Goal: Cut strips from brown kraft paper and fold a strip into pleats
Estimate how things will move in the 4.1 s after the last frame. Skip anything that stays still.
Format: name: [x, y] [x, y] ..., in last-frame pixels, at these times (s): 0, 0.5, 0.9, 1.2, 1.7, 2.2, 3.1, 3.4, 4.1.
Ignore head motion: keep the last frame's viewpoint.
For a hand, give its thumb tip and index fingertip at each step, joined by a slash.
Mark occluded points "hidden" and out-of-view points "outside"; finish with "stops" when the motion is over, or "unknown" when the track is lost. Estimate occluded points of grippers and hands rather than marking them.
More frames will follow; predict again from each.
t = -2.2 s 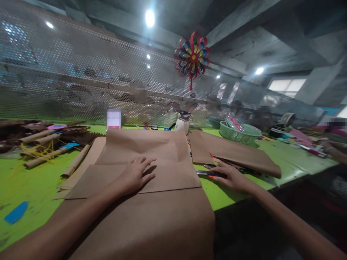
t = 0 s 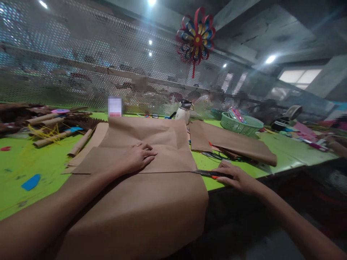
large brown kraft paper sheet: [157, 157] [156, 157] [156, 157] [155, 157] [154, 155] [153, 153] [151, 153] [149, 153] [145, 156]
orange and black cutter: [211, 175] [205, 175] [195, 174] [189, 175] [178, 177] [166, 176] [164, 178] [168, 178] [159, 181]
left hand: [154, 157]/[156, 154] [154, 157]/[157, 155] [154, 158]/[157, 155] [154, 158]/[157, 155] [154, 158]/[157, 156] [154, 158]/[157, 156] [150, 160]/[157, 157] [143, 163]/[150, 158] [135, 164]/[142, 162]
right hand: [219, 179]/[211, 174] [210, 178]/[202, 173] [200, 178]/[193, 173] [197, 179]/[190, 175] [185, 180]/[180, 176] [171, 180]/[167, 175] [170, 183]/[166, 177] [176, 182]/[170, 177] [169, 186]/[164, 181]

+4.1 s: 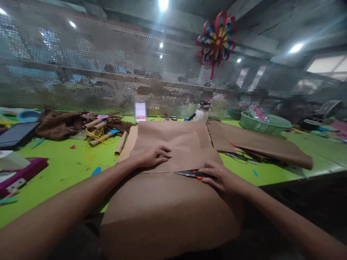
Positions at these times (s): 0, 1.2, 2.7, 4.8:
orange and black cutter: [195, 175] [148, 177] [188, 142] [188, 142]
left hand: [167, 160]/[172, 159] [167, 162]/[172, 158] [176, 163]/[176, 152] [172, 157]/[173, 151]
right hand: [203, 180]/[196, 175] [150, 182]/[152, 176] [183, 164]/[188, 154] [231, 131]/[229, 131]

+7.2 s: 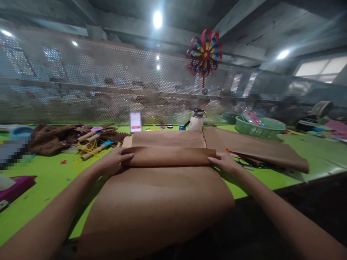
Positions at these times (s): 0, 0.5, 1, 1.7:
large brown kraft paper sheet: [168, 157] [170, 165] [169, 170] [167, 167]
orange and black cutter: [182, 152] [182, 152] [182, 152] [232, 166]
left hand: [135, 156]/[137, 156] [137, 164]/[138, 165] [145, 183]/[139, 184] [164, 190]/[166, 176]
right hand: [209, 160]/[206, 159] [217, 160]/[217, 158] [225, 174]/[224, 177] [229, 171]/[227, 171]

